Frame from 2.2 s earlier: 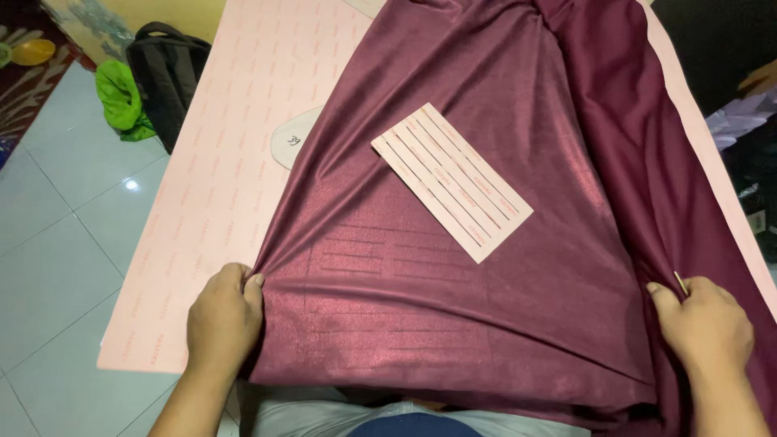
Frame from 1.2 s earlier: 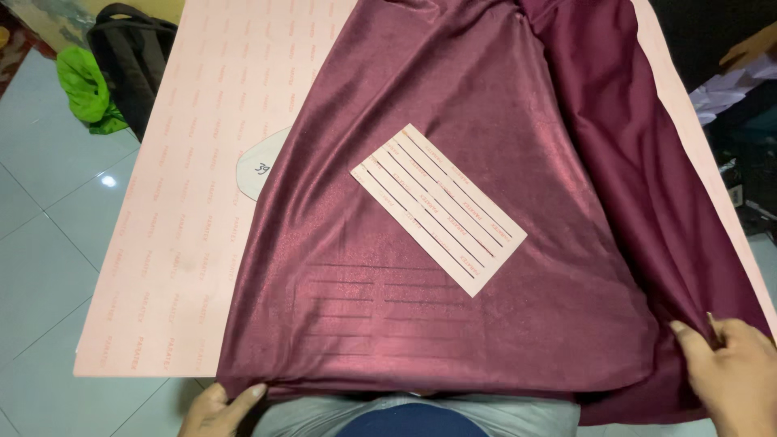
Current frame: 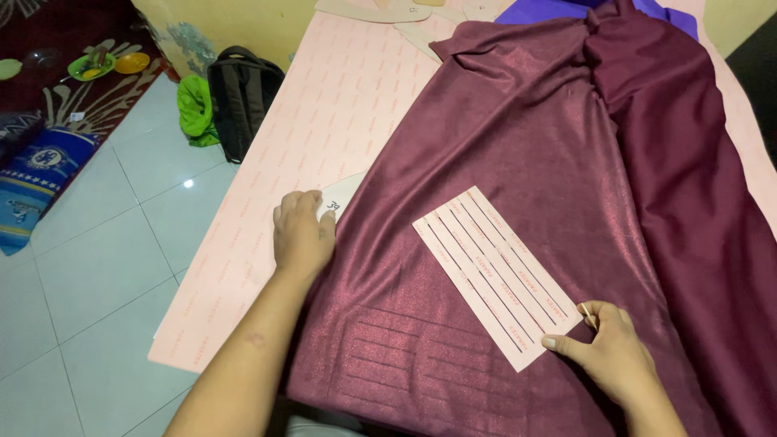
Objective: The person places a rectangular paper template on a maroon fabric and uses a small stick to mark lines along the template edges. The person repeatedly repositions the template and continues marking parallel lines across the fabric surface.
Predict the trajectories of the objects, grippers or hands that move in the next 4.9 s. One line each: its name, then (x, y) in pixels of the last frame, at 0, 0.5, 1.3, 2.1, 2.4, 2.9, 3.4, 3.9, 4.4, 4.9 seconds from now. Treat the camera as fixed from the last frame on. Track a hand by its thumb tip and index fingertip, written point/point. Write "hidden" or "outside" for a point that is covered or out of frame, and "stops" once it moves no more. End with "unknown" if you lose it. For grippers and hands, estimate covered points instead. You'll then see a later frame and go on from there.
slotted rectangular paper template: (495, 276) (495, 279) (494, 283) (568, 301) (573, 298) (400, 278) (415, 301) (423, 307) (425, 307) (427, 301)
small marking stick: (588, 316) (590, 320) (590, 315) (674, 362) (710, 372) (634, 378) (563, 383) (553, 382) (543, 380) (534, 379)
rounded pattern piece marked 39: (339, 198) (337, 205) (410, 3) hidden hidden hidden hidden hidden hidden hidden
left hand: (338, 215)/(321, 198) (340, 204)/(330, 206) (356, 181)/(319, 159) (436, 304)/(434, 284) (461, 370)/(469, 322) (332, 297)/(334, 276) (345, 330)/(335, 298) (348, 335)/(345, 303) (347, 330)/(346, 302) (321, 317)/(332, 292)
right hand: (544, 339)/(585, 311) (547, 344)/(587, 316) (548, 340)/(590, 311) (643, 361)/(654, 354) (667, 358)/(660, 351) (580, 314)/(578, 290) (544, 379)/(538, 361) (530, 392)/(520, 370) (530, 398)/(519, 377) (511, 379)/(514, 363)

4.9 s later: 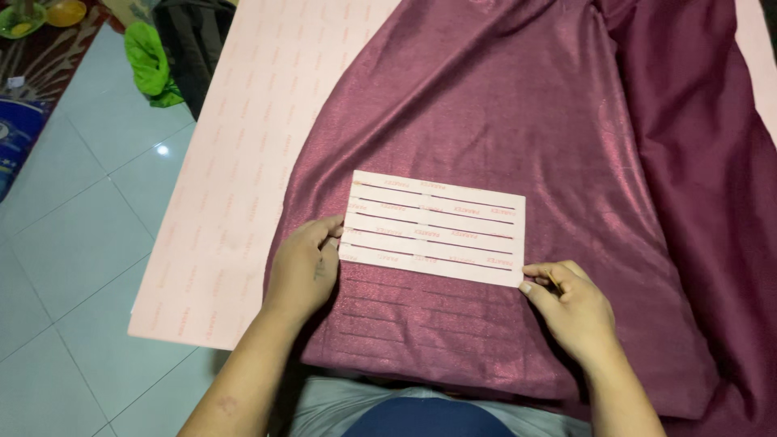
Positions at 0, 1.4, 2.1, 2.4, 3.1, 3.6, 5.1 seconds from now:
slotted rectangular paper template: (433, 227) (436, 230) (438, 230) (438, 229) (441, 196) (439, 179) (439, 179)
small marking stick: (545, 283) (569, 284) (572, 291) (571, 291) hidden hidden hidden
left hand: (331, 242)/(339, 216) (356, 256)/(351, 230) (357, 256)/(351, 234) (359, 259)/(362, 242) (439, 272)/(434, 242) (434, 265)/(419, 271) (426, 249)/(420, 232)
right hand: (523, 285)/(525, 272) (542, 288)/(542, 273) (543, 288)/(538, 276) (540, 290)/(539, 277) (426, 189)/(416, 191) (336, 197)/(342, 204) (342, 122)/(347, 116)

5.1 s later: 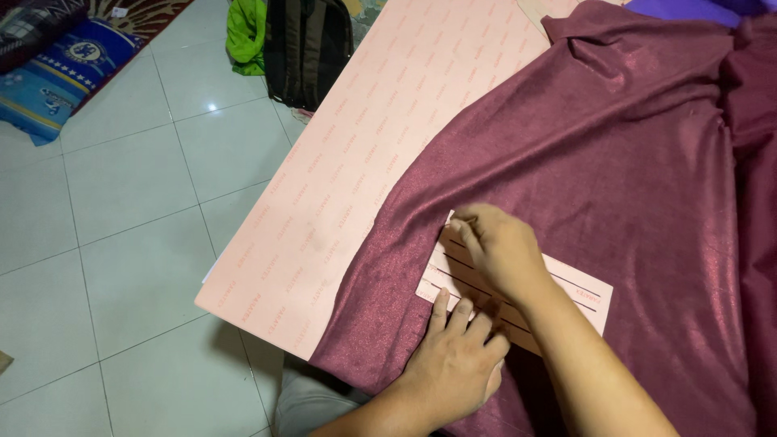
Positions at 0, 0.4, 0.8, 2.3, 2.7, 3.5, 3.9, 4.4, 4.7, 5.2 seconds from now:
small marking stick: hidden hidden (471, 197) (480, 197) (491, 205) (598, 256) (492, 209) (603, 266) (646, 289) (558, 246)
left hand: (496, 369)/(492, 347) (496, 361)/(493, 342) (490, 296)/(477, 281) (491, 301)/(488, 280) (490, 302)/(490, 279) (491, 306)/(528, 268) (497, 302)/(501, 287) (519, 305)/(539, 278) (519, 318)/(566, 280) (518, 315)/(537, 279)
right hand: (454, 222)/(457, 214) (455, 206)/(458, 204) (461, 200)/(462, 205) (478, 194)/(476, 195) (490, 203)/(488, 202) (597, 247)/(595, 251) (499, 205)/(496, 212) (616, 264)/(602, 268) (650, 286)/(642, 287) (559, 239)/(556, 243)

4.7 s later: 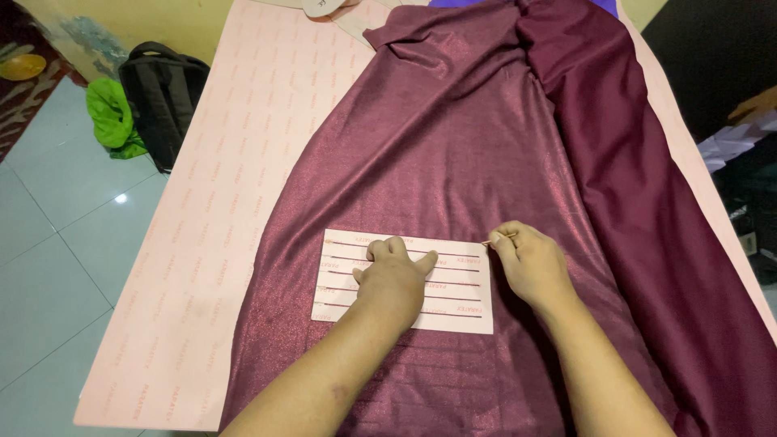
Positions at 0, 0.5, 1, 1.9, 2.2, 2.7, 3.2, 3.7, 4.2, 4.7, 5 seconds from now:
small marking stick: (498, 238) (413, 229) (455, 225) (513, 254) (509, 289) (512, 288) (530, 337) (517, 253) (517, 249) (524, 324) (531, 323)
left hand: (400, 304)/(434, 255) (407, 300)/(416, 262) (403, 302)/(425, 250) (420, 319)/(454, 249) (422, 322)/(457, 250) (421, 318)/(458, 249) (434, 316)/(458, 253) (468, 317)/(461, 253) stops
right hand: (497, 235)/(497, 238) (409, 223)/(412, 227) (457, 215)/(459, 219) (519, 250)/(516, 249) (514, 284)/(513, 284) (519, 289)/(519, 287) (533, 335)/(529, 333) (525, 246)/(523, 244) (524, 242)/(520, 243) (529, 323)/(528, 320) (533, 325)/(529, 322)

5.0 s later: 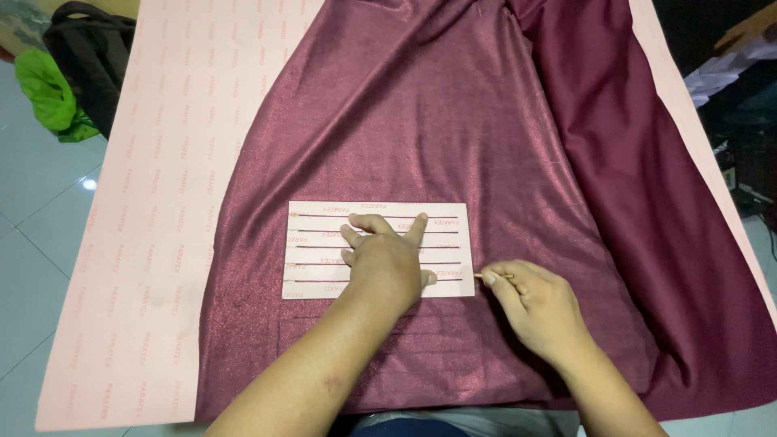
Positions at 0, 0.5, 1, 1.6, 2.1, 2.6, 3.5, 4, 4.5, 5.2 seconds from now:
small marking stick: (489, 276) (485, 194) (489, 278) (383, 276) (377, 271) (399, 262) (438, 247) (470, 246) (464, 244) (446, 249)
left hand: (427, 277)/(418, 212) (428, 279)/(418, 211) (410, 274)/(387, 228) (361, 268)/(364, 234) (351, 261)/(361, 233) (350, 259)/(360, 233) (367, 268)/(358, 231) stops
right hand: (490, 277)/(488, 274) (482, 191)/(481, 194) (495, 280)/(487, 274) (388, 275)/(389, 274) (382, 274)/(383, 271) (387, 276)/(393, 271) (432, 244)/(436, 243) (456, 242)/(463, 242) (450, 238)/(455, 240) (446, 240)/(452, 241)

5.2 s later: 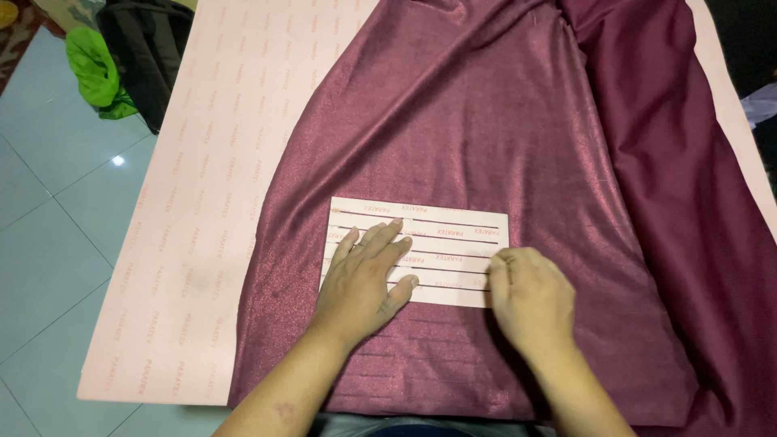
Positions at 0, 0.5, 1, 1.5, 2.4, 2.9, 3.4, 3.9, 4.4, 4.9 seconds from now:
small marking stick: (493, 268) (521, 261) (455, 251) (478, 249) (506, 241) (490, 234) (512, 231) (517, 226) (482, 228) (439, 209)
right hand: (495, 260)/(499, 261) (520, 255)/(520, 257) (453, 250)/(459, 249) (479, 242)/(484, 244) (504, 234)/(504, 234) (486, 230)/(489, 231) (508, 222)/(510, 223) (507, 220)/(507, 222) (479, 221)/(479, 224) (439, 204)/(435, 206)

